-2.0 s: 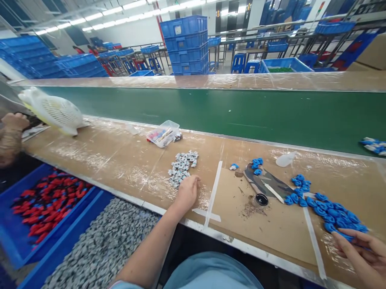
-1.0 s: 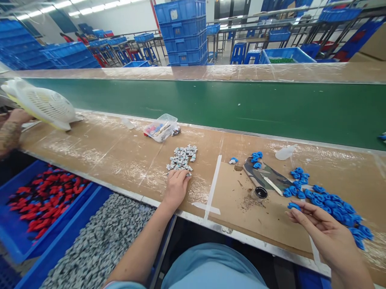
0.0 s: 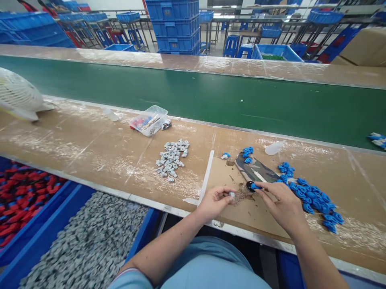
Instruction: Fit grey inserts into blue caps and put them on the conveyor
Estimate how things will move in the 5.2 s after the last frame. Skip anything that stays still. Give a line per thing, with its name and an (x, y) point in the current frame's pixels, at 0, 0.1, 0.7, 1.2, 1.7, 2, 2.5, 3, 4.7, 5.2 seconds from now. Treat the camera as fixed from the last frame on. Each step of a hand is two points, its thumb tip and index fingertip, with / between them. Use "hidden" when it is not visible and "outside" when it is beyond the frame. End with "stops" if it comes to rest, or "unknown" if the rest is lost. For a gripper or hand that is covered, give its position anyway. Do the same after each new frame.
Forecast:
blue plastic cap: (253, 186) (257, 185) (260, 185) (258, 191) (240, 201) (241, 207) (242, 202) (241, 204) (229, 158) (229, 158)
grey plastic insert: (232, 194) (232, 194) (232, 195) (235, 198) (235, 201) (237, 207) (237, 205) (237, 208) hidden hidden
blue plastic cap: hidden hidden hidden hidden hidden hidden hidden hidden (311, 208) (262, 188)
left hand: (238, 198)/(237, 193) (238, 199)/(238, 192) (240, 202)/(236, 193) (238, 200)/(236, 193) (238, 203)/(238, 195) (239, 210)/(241, 199) (240, 207)/(242, 200) (237, 213)/(241, 201) (182, 166)/(185, 166) (236, 196)/(230, 193)
right hand: (259, 189)/(254, 185) (260, 188)/(256, 184) (263, 188)/(260, 182) (260, 196)/(257, 188) (244, 206)/(240, 201) (247, 210)/(239, 209) (243, 208)/(240, 203) (242, 210)/(237, 203) (303, 207)/(303, 205) (266, 193)/(260, 183)

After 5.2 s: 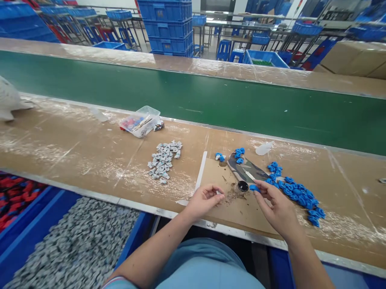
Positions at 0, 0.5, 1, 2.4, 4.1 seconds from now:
blue plastic cap: (253, 187) (245, 187) (252, 187) (228, 193) (216, 162)
grey plastic insert: (224, 195) (228, 197) (230, 198) (225, 196) (212, 162)
left hand: (228, 196)/(223, 193) (235, 201)/(227, 195) (235, 201)/(229, 197) (227, 196)/(224, 189) (170, 176)/(174, 173)
right hand: (256, 192)/(251, 183) (250, 190)/(243, 184) (257, 190)/(252, 184) (266, 197)/(261, 193) unknown

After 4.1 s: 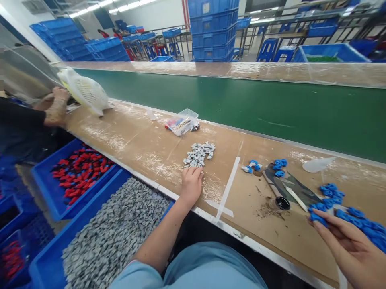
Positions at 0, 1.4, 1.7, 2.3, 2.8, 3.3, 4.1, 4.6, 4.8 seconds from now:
blue plastic cap: hidden (294, 209) (270, 213) (263, 216) (263, 214) (265, 218) (244, 176) stops
grey plastic insert: hidden (262, 210) (262, 212) (259, 215) (259, 215) (261, 219) (239, 177) stops
blue plastic cap: hidden hidden hidden hidden hidden hidden (312, 210) (306, 209) (303, 209)
left hand: (200, 174)/(204, 172) (264, 212)/(263, 208) (266, 218)/(263, 212) (266, 218)/(265, 217) (261, 219)/(265, 212) (259, 220)/(266, 215) (229, 185)/(233, 175) (190, 181)/(194, 177) (194, 182)/(199, 181)

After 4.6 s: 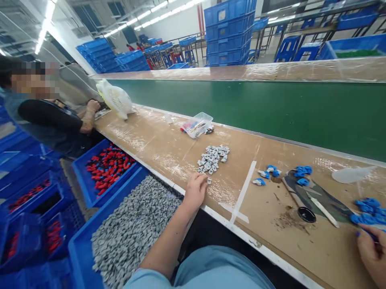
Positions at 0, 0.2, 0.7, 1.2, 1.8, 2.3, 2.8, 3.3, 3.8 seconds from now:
blue plastic cap: (339, 225) (335, 224) (325, 222) (312, 215) (299, 226) (285, 229) (284, 227) stops
grey plastic insert: (209, 181) (211, 183) (207, 181) (254, 206) (282, 224) (279, 228) stops
left hand: (205, 182)/(209, 178) (209, 184)/(214, 183) (214, 183)/(211, 182) (257, 211)/(261, 203) (285, 230)/(284, 220) (287, 236)/(284, 219) (287, 231)/(279, 217) (283, 233)/(286, 222) (276, 229)/(287, 223)

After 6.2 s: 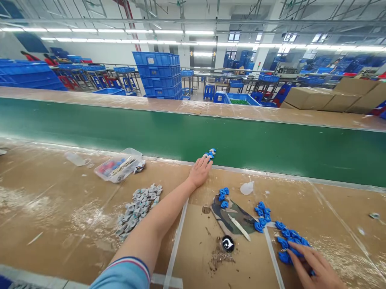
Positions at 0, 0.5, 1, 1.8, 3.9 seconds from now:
blue cap with grey insert: (212, 152) (214, 162) stops
translucent squeeze bottle: (247, 188) (248, 189) (260, 234) (252, 252) (252, 182)
left hand: (207, 167)/(213, 163) (197, 188)/(200, 182) (199, 187)/(199, 183) (197, 186)/(199, 185) (141, 185)/(149, 182)

